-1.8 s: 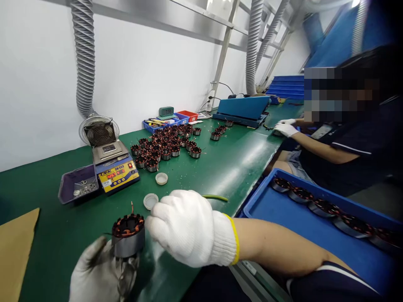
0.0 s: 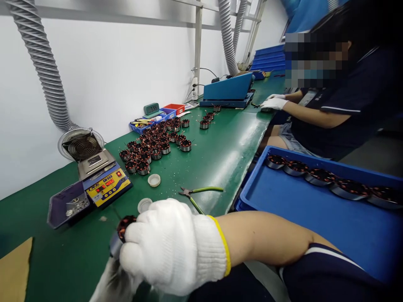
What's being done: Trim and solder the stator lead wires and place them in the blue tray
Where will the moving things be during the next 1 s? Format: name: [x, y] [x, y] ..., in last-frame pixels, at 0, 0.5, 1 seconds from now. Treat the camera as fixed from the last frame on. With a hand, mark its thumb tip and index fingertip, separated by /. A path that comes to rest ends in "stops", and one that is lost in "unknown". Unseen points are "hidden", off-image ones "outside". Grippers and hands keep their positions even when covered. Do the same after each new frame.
copper-wound stator: [124, 235] [110, 255] [127, 289]
right hand: [136, 264]/[134, 256] [142, 260]/[144, 249] [143, 226]/[150, 230]

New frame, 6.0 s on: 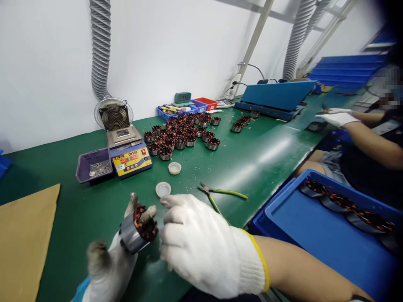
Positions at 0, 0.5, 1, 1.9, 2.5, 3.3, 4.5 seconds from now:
copper-wound stator: [138, 230] [148, 236] [155, 240] [157, 241] [176, 245] [179, 233] [180, 236]
left hand: [90, 232]/[137, 200] [109, 232]/[140, 201] [157, 229]/[163, 220] unknown
right hand: [168, 248]/[173, 250] [165, 230]/[171, 233] [163, 236]/[166, 234] [149, 267]/[150, 216] [178, 274]/[169, 225] [176, 256]/[175, 218] [179, 259]/[175, 219]

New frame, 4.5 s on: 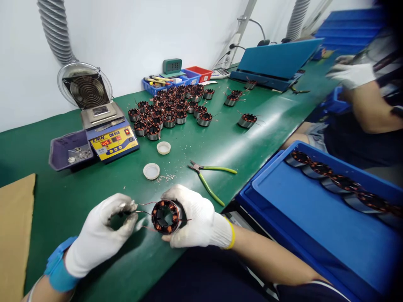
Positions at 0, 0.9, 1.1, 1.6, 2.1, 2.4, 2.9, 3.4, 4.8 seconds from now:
copper-wound stator: [167, 216] [171, 221] [169, 226] [169, 217] [145, 218] [143, 223] [147, 227] [150, 230] [151, 235]
green-handled cutting pliers: [207, 174] [207, 174] [207, 174] [207, 174] [207, 174] [197, 175] [204, 173] [181, 205] [185, 210]
left hand: [132, 213]/[133, 212] [134, 223]/[137, 224] [141, 225]/[132, 237] [142, 217]/[137, 221] [161, 223]/[143, 197] [153, 224]/[152, 204] [157, 233]/[157, 224] [160, 242]/[167, 212] [158, 250]/[167, 205]
right hand: [166, 237]/[162, 201] [167, 244]/[166, 205] [168, 247]/[162, 209] [166, 236]/[166, 202] [140, 243]/[145, 199] [189, 214]/[192, 166] [216, 183]/[210, 171] [200, 216]/[178, 195] [198, 219]/[179, 201]

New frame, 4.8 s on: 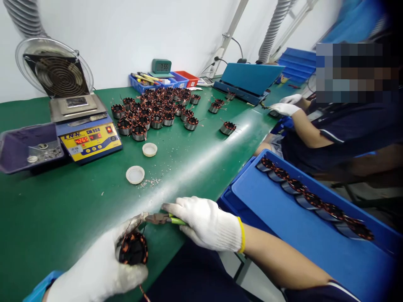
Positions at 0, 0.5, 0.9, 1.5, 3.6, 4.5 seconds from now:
copper-wound stator: [132, 250] [127, 248] [130, 247] [132, 248] [126, 212] [142, 215]
green-handled cutting pliers: [171, 220] [164, 214] [154, 217] [156, 220] [179, 193] [179, 193]
left hand: [139, 267]/[151, 213] [140, 243]/[142, 208] [144, 246]/[143, 205] [146, 249]/[145, 207] [123, 218]/[123, 196] [119, 211]/[115, 223]
right hand: [183, 226]/[164, 208] [175, 219]/[157, 197] [166, 220]/[153, 198] [167, 225]/[155, 207] [122, 238]/[129, 191] [144, 238]/[137, 192]

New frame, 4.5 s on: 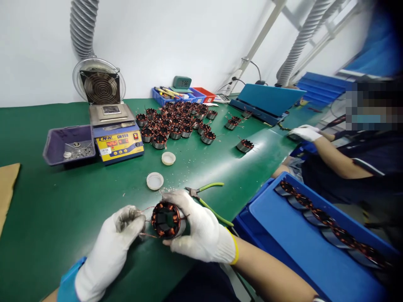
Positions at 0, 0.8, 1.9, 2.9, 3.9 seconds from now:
copper-wound stator: [167, 220] [172, 177] [161, 175] [158, 175] [97, 86]
left hand: [147, 212]/[140, 224] [139, 202]/[138, 202] [145, 207]/[142, 203] [146, 209]/[143, 203] [145, 210]/[147, 208]
right hand: [168, 244]/[165, 197] [172, 191]/[166, 164] [164, 187]/[154, 166] [156, 175]/[163, 176] [111, 91]/[104, 88]

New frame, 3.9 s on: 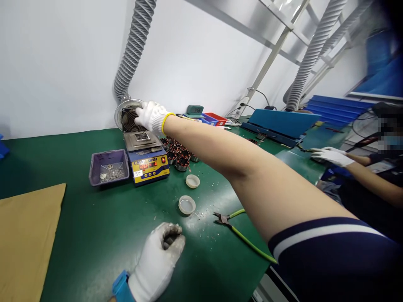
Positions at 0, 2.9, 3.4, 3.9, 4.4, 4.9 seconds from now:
copper-wound stator: [136, 118] outside outside stops
copper-wound stator: [271, 168] [271, 168] [271, 168] [247, 187] [195, 262] [199, 301]
right hand: [149, 123]/[142, 120] outside [291, 186]/[299, 166] [255, 200]/[255, 193] outside/[210, 235] outside/[194, 262]

